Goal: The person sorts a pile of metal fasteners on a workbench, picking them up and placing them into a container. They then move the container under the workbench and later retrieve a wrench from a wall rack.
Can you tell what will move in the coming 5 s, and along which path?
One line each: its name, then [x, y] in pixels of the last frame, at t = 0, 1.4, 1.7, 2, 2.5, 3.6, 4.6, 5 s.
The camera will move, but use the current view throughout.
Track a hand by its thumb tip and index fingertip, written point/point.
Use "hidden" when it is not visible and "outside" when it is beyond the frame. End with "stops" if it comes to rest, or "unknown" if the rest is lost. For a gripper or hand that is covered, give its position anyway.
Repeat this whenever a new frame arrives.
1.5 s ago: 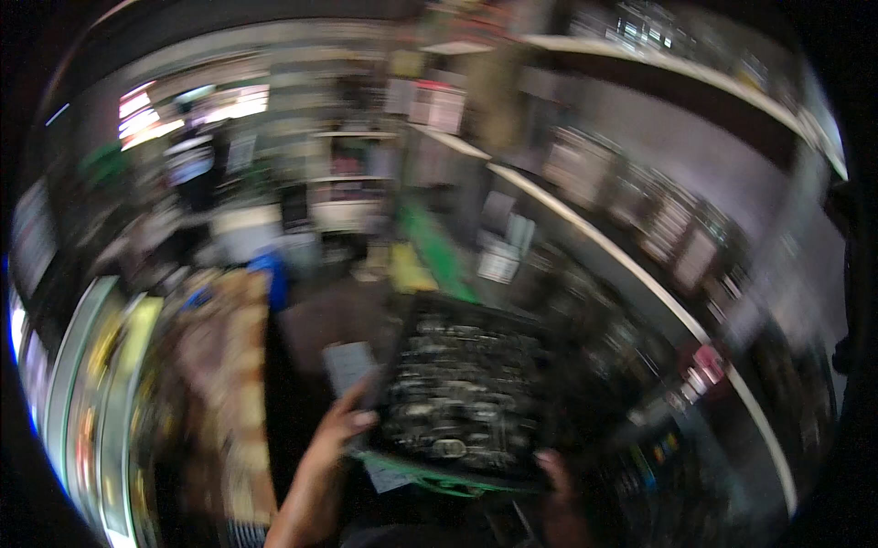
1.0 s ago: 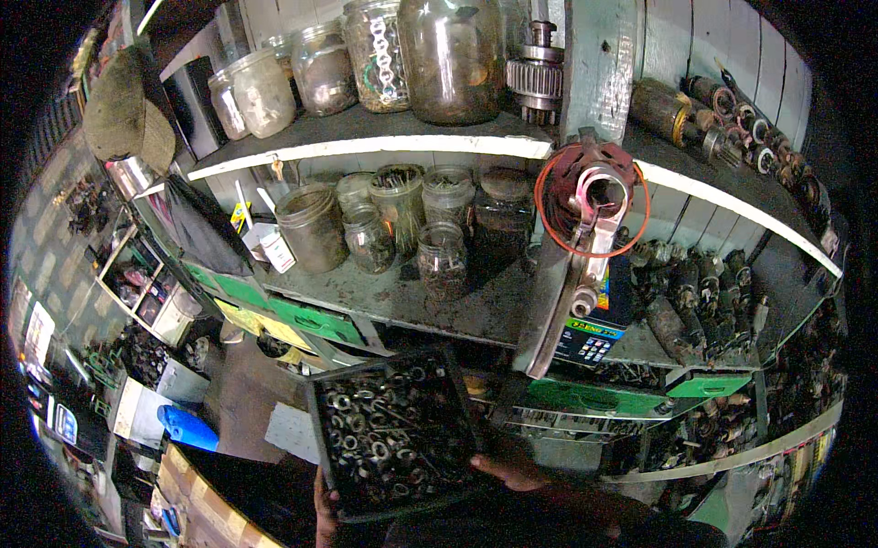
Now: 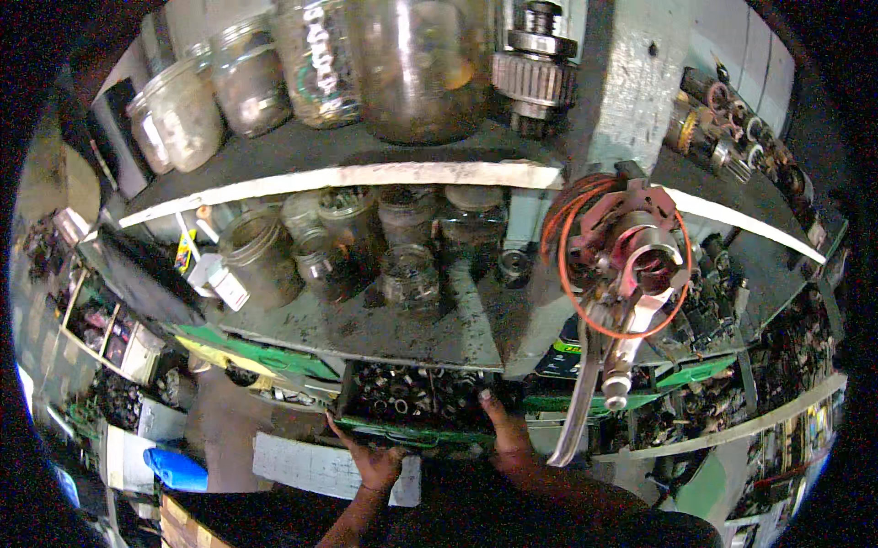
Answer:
left hand: [411, 449]/[330, 413] [400, 543]/[391, 547] outside [604, 525]/[614, 517] [666, 513]/[674, 508] [701, 541]/[702, 541] unknown
right hand: [475, 429]/[476, 405] [243, 493]/[240, 483] outside outside/[422, 543] [485, 533]/[488, 530] [576, 522]/[567, 518] unknown

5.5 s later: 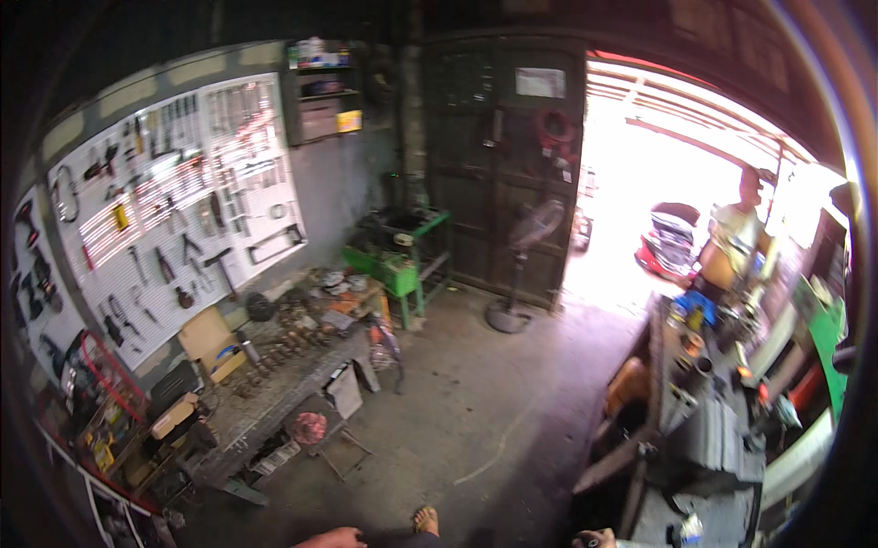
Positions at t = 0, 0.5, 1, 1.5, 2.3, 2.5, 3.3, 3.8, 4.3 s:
dark socket wrench: [590, 540] [475, 350] [392, 249] [314, 235] [237, 167] [229, 157] [230, 147] [226, 151] [227, 154]
left hand: [366, 547]/[360, 532] [348, 455]/[339, 451] [345, 482]/[340, 490] [328, 469]/[325, 480] [271, 372]/[266, 382] [271, 371]/[266, 382] [268, 371]/[264, 384] stops
right hand: [580, 542]/[583, 537] [488, 353]/[479, 353] [394, 248]/[386, 249] [310, 225]/[309, 233] [236, 158]/[232, 159] [230, 148]/[226, 146] [229, 140]/[228, 135] [225, 142]/[224, 139] [226, 147]/[224, 144]

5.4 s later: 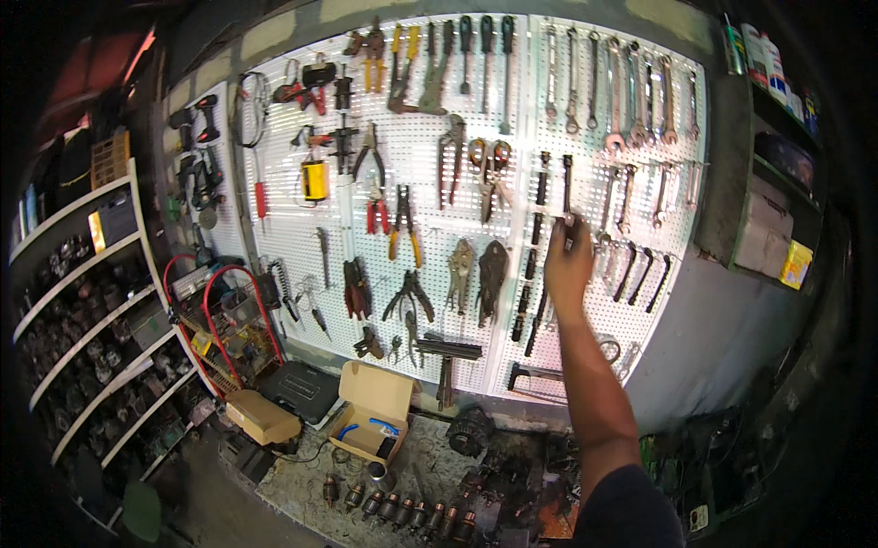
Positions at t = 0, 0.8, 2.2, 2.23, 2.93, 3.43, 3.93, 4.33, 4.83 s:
right hand: [551, 231]/[563, 219] outside unknown

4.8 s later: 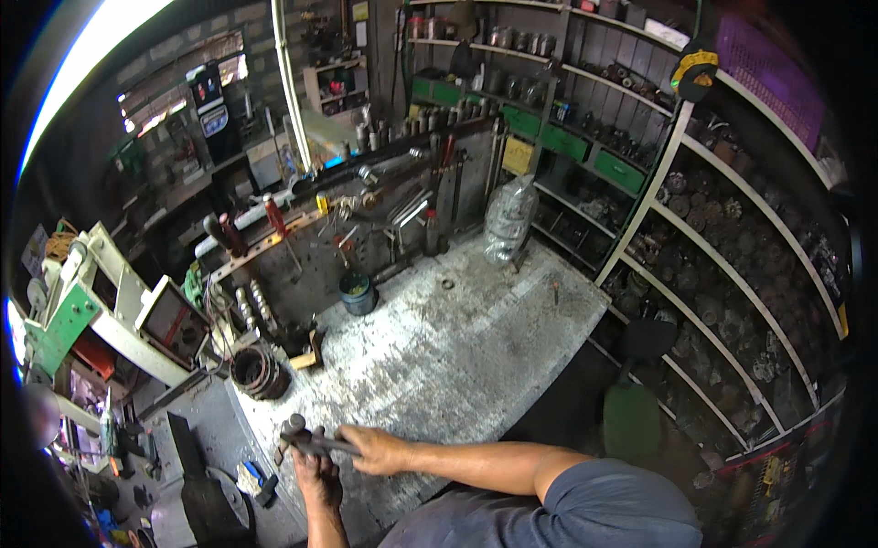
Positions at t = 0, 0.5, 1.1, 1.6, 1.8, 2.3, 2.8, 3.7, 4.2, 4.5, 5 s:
blue-handled claw hammer: [343, 447] [414, 417] [477, 362] stops
curved flat metal piece: hidden hidden hidden hidden hidden hidden [389, 536] [380, 486] outside outside outside
bunch of small dark metal parts: [321, 464] [353, 446] [380, 491] [370, 473] [371, 485] [369, 510] [391, 542] [398, 493] outside outside outside
left hand: [308, 452]/[301, 434] [364, 429]/[354, 436] [378, 480]/[377, 485] [372, 466]/[366, 469] [371, 480]/[361, 482] [374, 503]/[367, 512] [391, 530]/[388, 537] [384, 490]/[367, 484] outside outside outside
right hand: [355, 457]/[343, 437] [410, 432]/[401, 410] [459, 358]/[462, 350] [551, 295]/[552, 297] [548, 293]/[550, 292] [365, 163]/[365, 165] [352, 153]/[352, 147] [399, 428]/[390, 416] [441, 505]/[423, 506] [439, 540]/[446, 544] outside

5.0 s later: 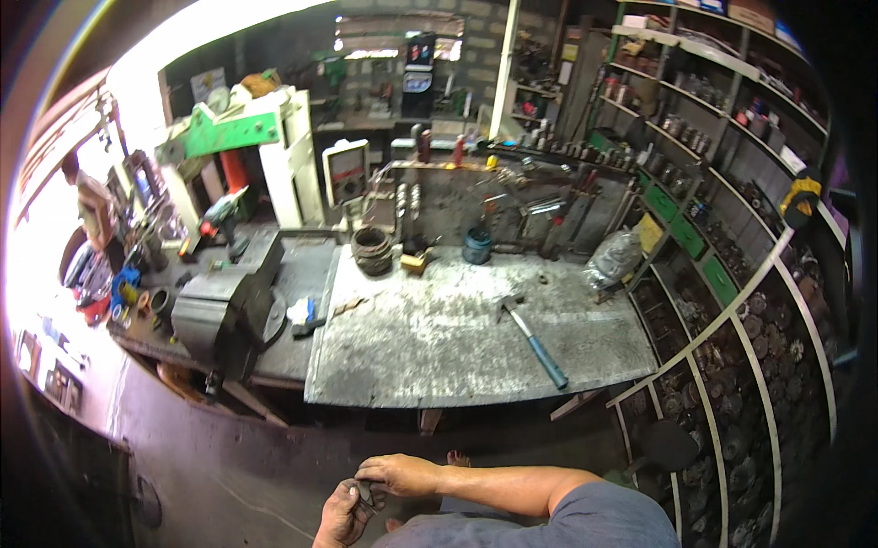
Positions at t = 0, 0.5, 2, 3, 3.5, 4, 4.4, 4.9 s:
curved flat metal piece: [364, 489] [471, 357] [466, 144] [476, 112] [436, 201] [431, 185] [433, 189] [434, 205]
bunch of small dark metal parts: [368, 503] [414, 421] hidden [378, 419] [370, 421] [365, 427] [364, 426] hidden
left hand: [353, 489]/[364, 482] [414, 405]/[419, 408] [367, 408]/[371, 413] [368, 404]/[372, 406] [365, 407]/[369, 409] [359, 413]/[364, 416] stops
right hand: [378, 492]/[356, 479] [467, 366]/[464, 351] [460, 147]/[474, 143] [480, 110]/[482, 110] [441, 204]/[437, 202] [438, 179]/[436, 180] [437, 172]/[436, 177] [433, 189]/[430, 197]

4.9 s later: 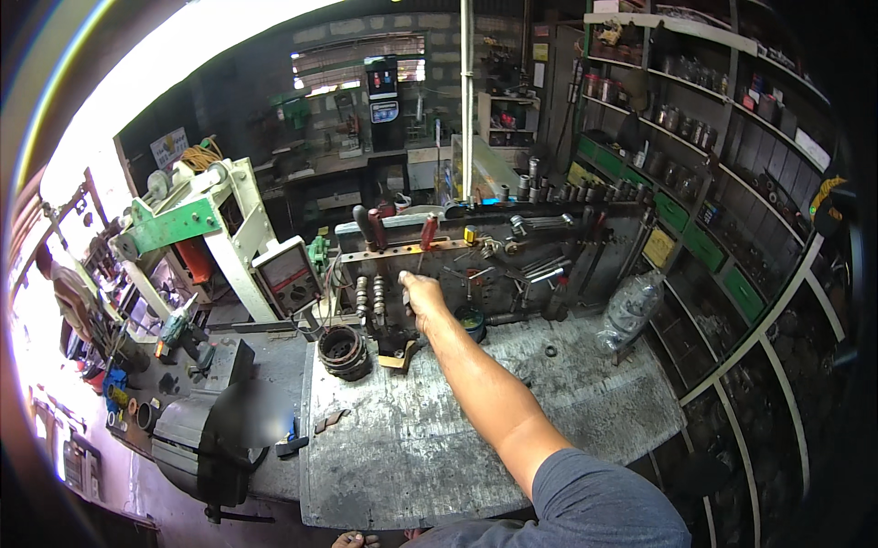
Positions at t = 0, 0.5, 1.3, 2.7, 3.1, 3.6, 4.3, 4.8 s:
blue-handled claw hammer: [555, 426] [555, 426] [555, 426] [555, 426] [555, 426] [555, 426] [602, 385] [690, 265]
curved flat metal piece: [406, 292] [494, 357] [594, 333] [721, 277] [818, 259] hidden hidden hidden
bunch of small dark metal parts: hidden hidden hidden hidden [513, 485] [521, 467] [424, 478] [460, 491]
left hand: [361, 535]/[366, 535] [370, 523]/[373, 525] [406, 507]/[409, 509] [490, 495]/[482, 490] [519, 471]/[514, 474] [520, 448]/[515, 447] [437, 478]/[418, 463] [472, 487]/[455, 478]
right hand: [402, 272]/[399, 282] [494, 350]/[492, 342] [597, 323]/[597, 316] [720, 273]/[723, 270] [814, 252]/[820, 258] [595, 410]/[588, 396] [579, 393]/[581, 384] [681, 254]/[685, 246]

